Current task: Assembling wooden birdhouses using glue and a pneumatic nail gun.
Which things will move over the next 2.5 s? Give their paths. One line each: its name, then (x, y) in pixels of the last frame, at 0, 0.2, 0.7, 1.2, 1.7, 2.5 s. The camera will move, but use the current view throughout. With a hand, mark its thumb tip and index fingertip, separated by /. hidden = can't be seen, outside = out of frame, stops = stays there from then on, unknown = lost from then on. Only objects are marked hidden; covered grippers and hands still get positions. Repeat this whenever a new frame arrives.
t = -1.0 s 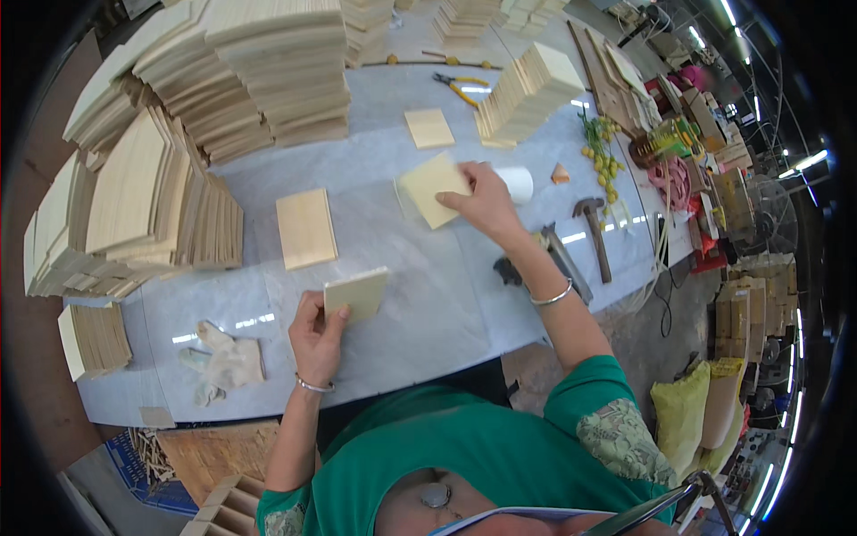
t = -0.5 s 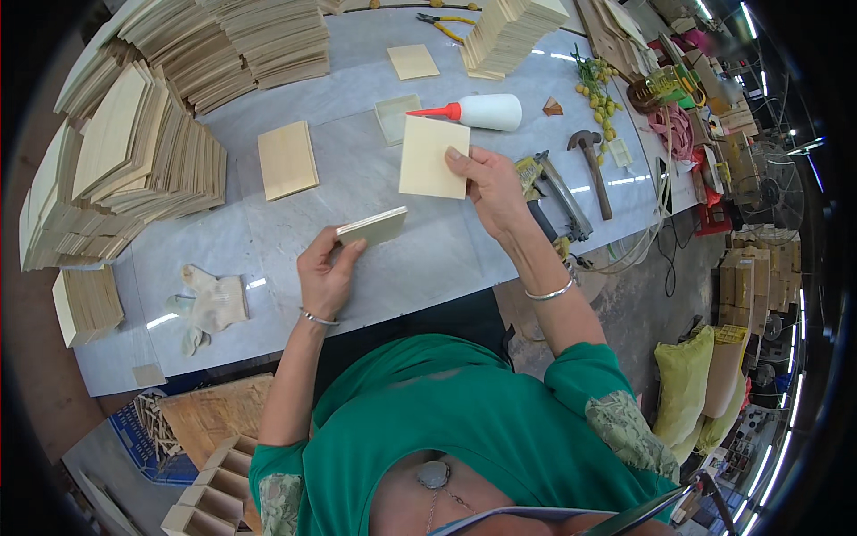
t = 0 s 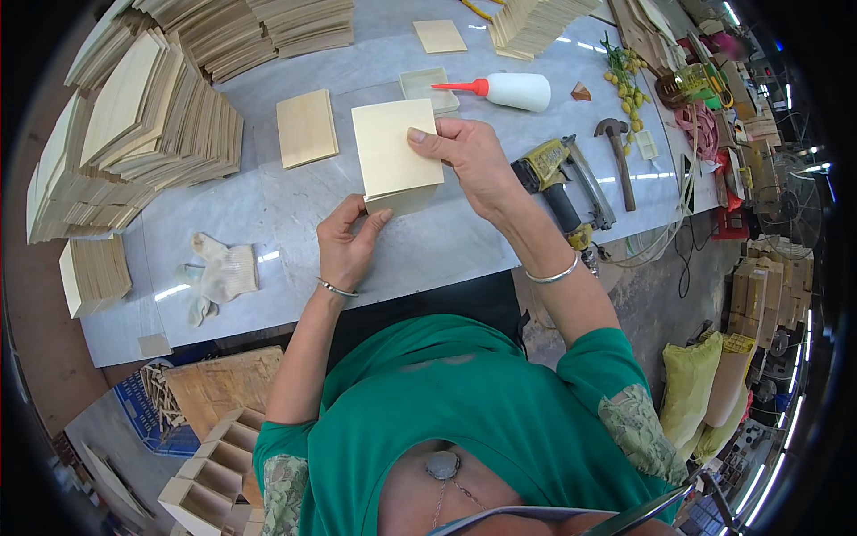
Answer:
left hand: (385, 211)/(382, 205) (386, 213)/(383, 207) (387, 202)/(379, 171) (382, 202)/(380, 177) stops
right hand: (409, 130)/(400, 137) (403, 138)/(394, 143) (404, 141)/(395, 148) (429, 195)/(423, 176) (428, 192)/(421, 174) (438, 196)/(443, 190)

